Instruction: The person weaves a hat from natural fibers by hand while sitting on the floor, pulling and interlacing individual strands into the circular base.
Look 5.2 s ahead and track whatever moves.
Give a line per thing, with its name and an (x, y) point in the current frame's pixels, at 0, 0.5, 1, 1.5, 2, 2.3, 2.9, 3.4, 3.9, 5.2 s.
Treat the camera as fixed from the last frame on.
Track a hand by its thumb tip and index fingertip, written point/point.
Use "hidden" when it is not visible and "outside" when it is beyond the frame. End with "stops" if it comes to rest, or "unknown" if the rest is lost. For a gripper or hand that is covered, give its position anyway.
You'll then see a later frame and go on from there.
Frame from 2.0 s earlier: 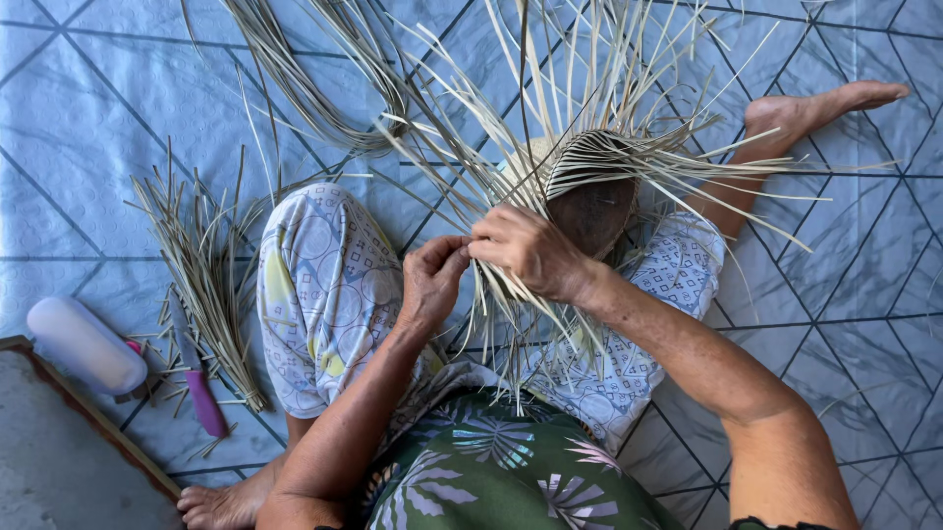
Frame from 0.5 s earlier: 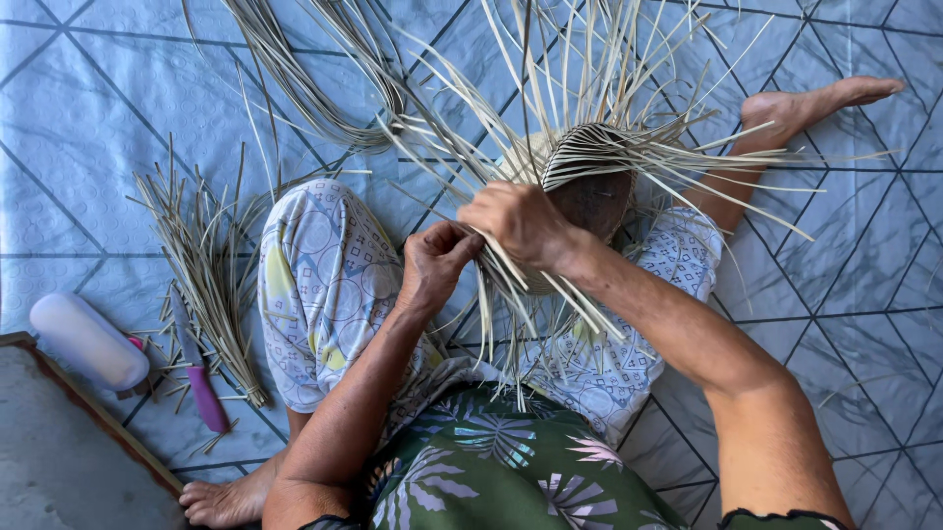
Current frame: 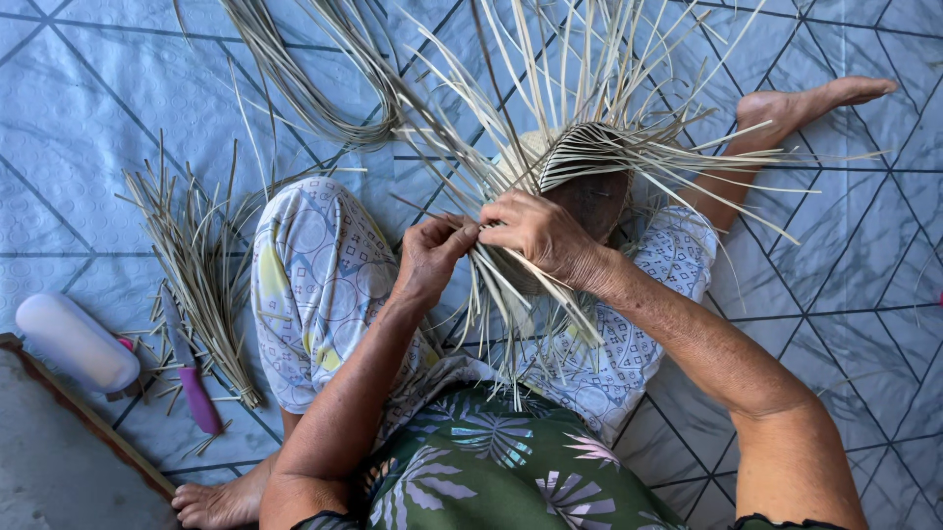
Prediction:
left hand: (476, 224)/(479, 233) (476, 219)/(471, 241) (478, 215)/(480, 230) (484, 224)/(483, 229) (494, 217)/(491, 229) (483, 220)/(475, 225) (467, 200)/(474, 224) (495, 214)/(489, 222) (499, 235)/(495, 245) (495, 235)/(494, 241)
right hand: (488, 239)/(481, 242) (473, 209)/(473, 203) (491, 235)/(484, 237) (469, 212)/(460, 205) (501, 250)/(499, 249) (568, 299)/(567, 302) (623, 248)/(618, 249) (598, 179)/(595, 196) (596, 184)/(600, 196) (522, 192)/(537, 192)

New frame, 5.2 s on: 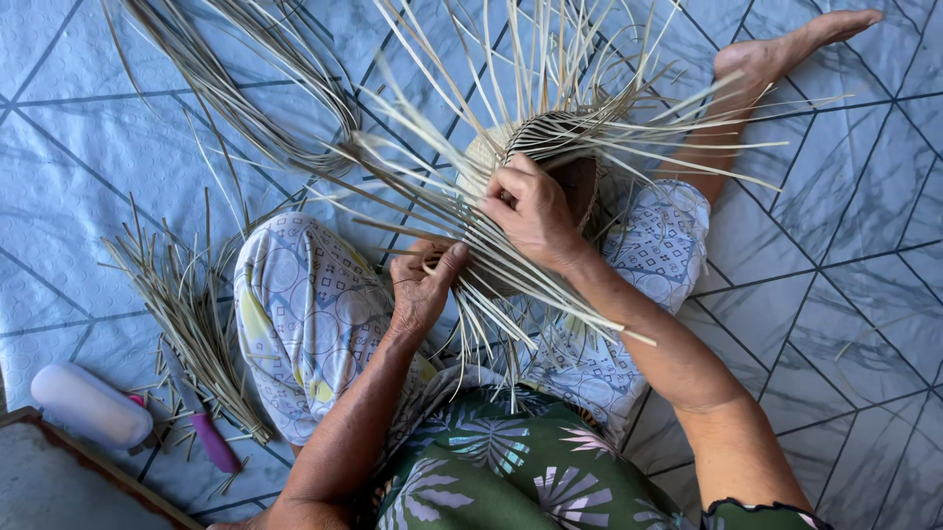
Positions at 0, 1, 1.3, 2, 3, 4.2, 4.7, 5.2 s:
left hand: (461, 247)/(463, 251) (434, 270)/(434, 262) (436, 264)/(434, 264) (433, 265)/(437, 272) (435, 261)/(437, 254) (442, 252)/(442, 262) stops
right hand: (478, 200)/(493, 198) (506, 244)/(509, 262) (541, 196)/(495, 231) (401, 274)/(419, 275) (399, 257)/(423, 264) (442, 260)/(444, 260) (427, 249)/(439, 235) (437, 247)/(436, 243)

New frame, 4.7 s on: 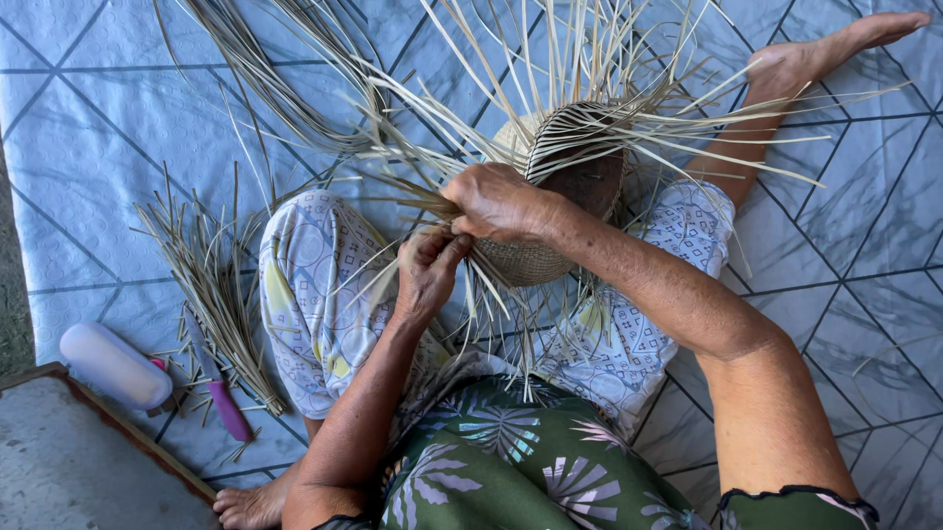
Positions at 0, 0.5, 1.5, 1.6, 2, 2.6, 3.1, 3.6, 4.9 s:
left hand: (466, 228)/(466, 246) (467, 226)/(466, 240) (466, 228)/(464, 239) (471, 226)/(469, 234) (481, 219)/(473, 246) (479, 233)/(476, 233) (472, 214)/(470, 241) (469, 224)/(463, 245) (466, 222)/(474, 213)
right hand: (450, 229)/(464, 215) (464, 225)/(462, 221) (452, 221)/(460, 208) (447, 215)/(456, 209) (472, 258)/(468, 239) (445, 201)/(453, 202) (463, 219)/(464, 207) (460, 212)/(479, 214) (464, 183)/(470, 200)

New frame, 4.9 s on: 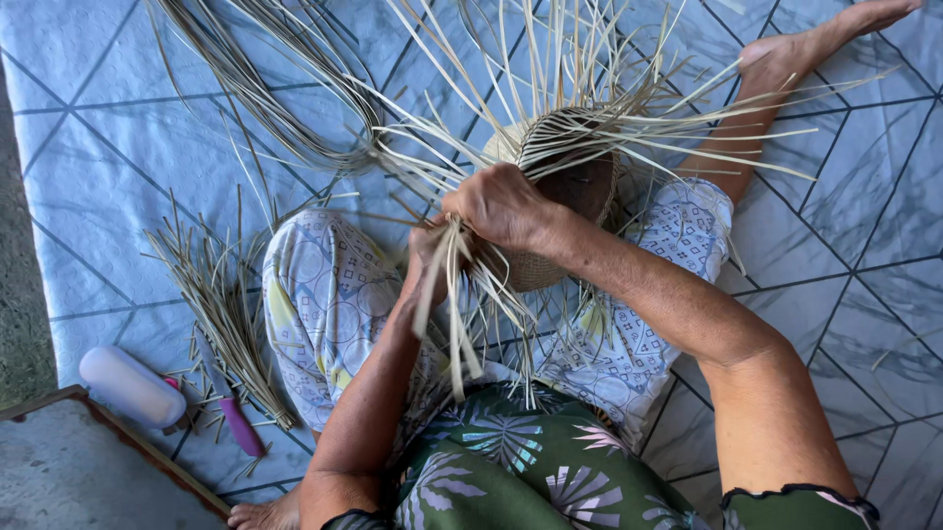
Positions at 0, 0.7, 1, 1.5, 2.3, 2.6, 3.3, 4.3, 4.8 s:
left hand: (461, 235)/(469, 226) (479, 215)/(480, 226) (482, 220)/(479, 224) (486, 218)/(484, 245) (482, 220)/(479, 218) (482, 219)/(480, 217) (479, 211)/(476, 207) (486, 210)/(484, 216) (489, 219)/(484, 219)
right hand: (454, 198)/(461, 213) (484, 226)/(485, 229) (451, 198)/(454, 198) (455, 204)/(465, 204) (488, 218)/(488, 223) (493, 231)/(493, 232) (474, 209)/(472, 195) (496, 248)/(491, 239) (502, 196)/(507, 195)

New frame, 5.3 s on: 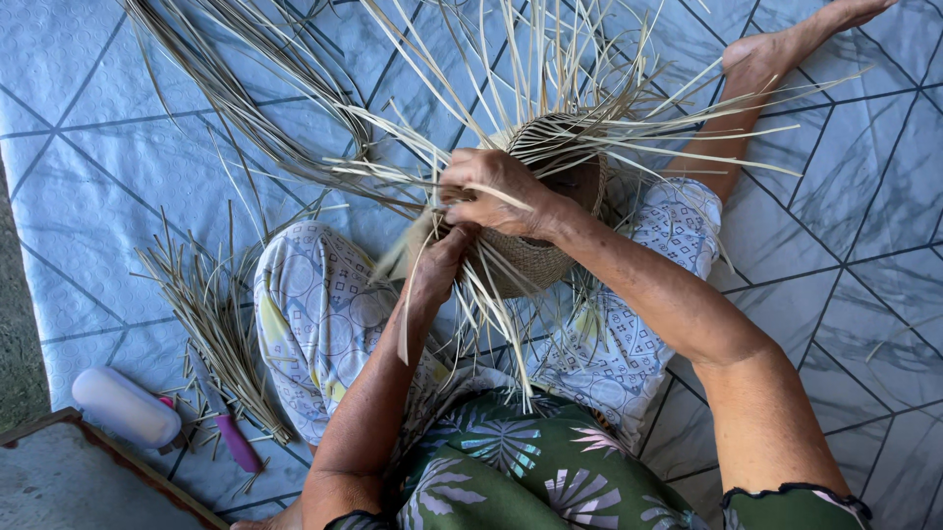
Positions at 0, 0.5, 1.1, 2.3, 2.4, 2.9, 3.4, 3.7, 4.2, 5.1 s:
left hand: (480, 215)/(476, 215) (481, 216)/(479, 222) (478, 225)/(473, 244) (477, 216)/(478, 224) (485, 209)/(488, 212) (488, 212)/(482, 206) (495, 196)/(489, 205) (496, 205)/(487, 195) (499, 209)/(491, 201) (490, 201)/(487, 198)
right hand: (445, 215)/(447, 205) (494, 231)/(489, 236) (477, 205)/(477, 206) (488, 209)/(487, 207) (507, 222)/(510, 223) (445, 173)/(465, 173) (508, 222)/(508, 227) (516, 187)/(501, 185) (515, 213)/(514, 222) (484, 185)/(483, 182)

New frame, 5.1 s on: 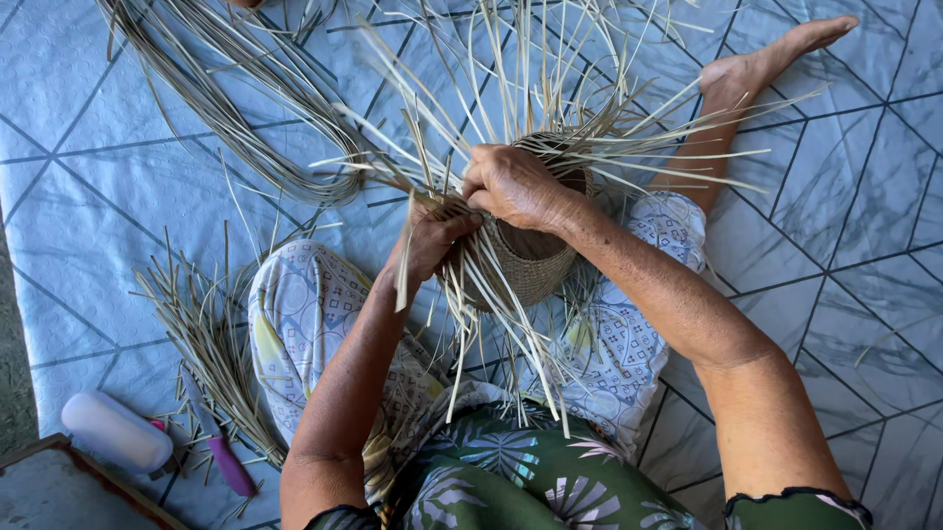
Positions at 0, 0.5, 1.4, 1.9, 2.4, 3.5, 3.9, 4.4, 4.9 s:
right hand: (472, 204)/(471, 200) (476, 174)/(483, 179) (499, 242)/(496, 241) (450, 192)/(455, 185) (470, 208)/(475, 201) (489, 179)/(484, 175) (476, 202)/(479, 202) (469, 184)/(483, 192) (513, 219)/(506, 219)

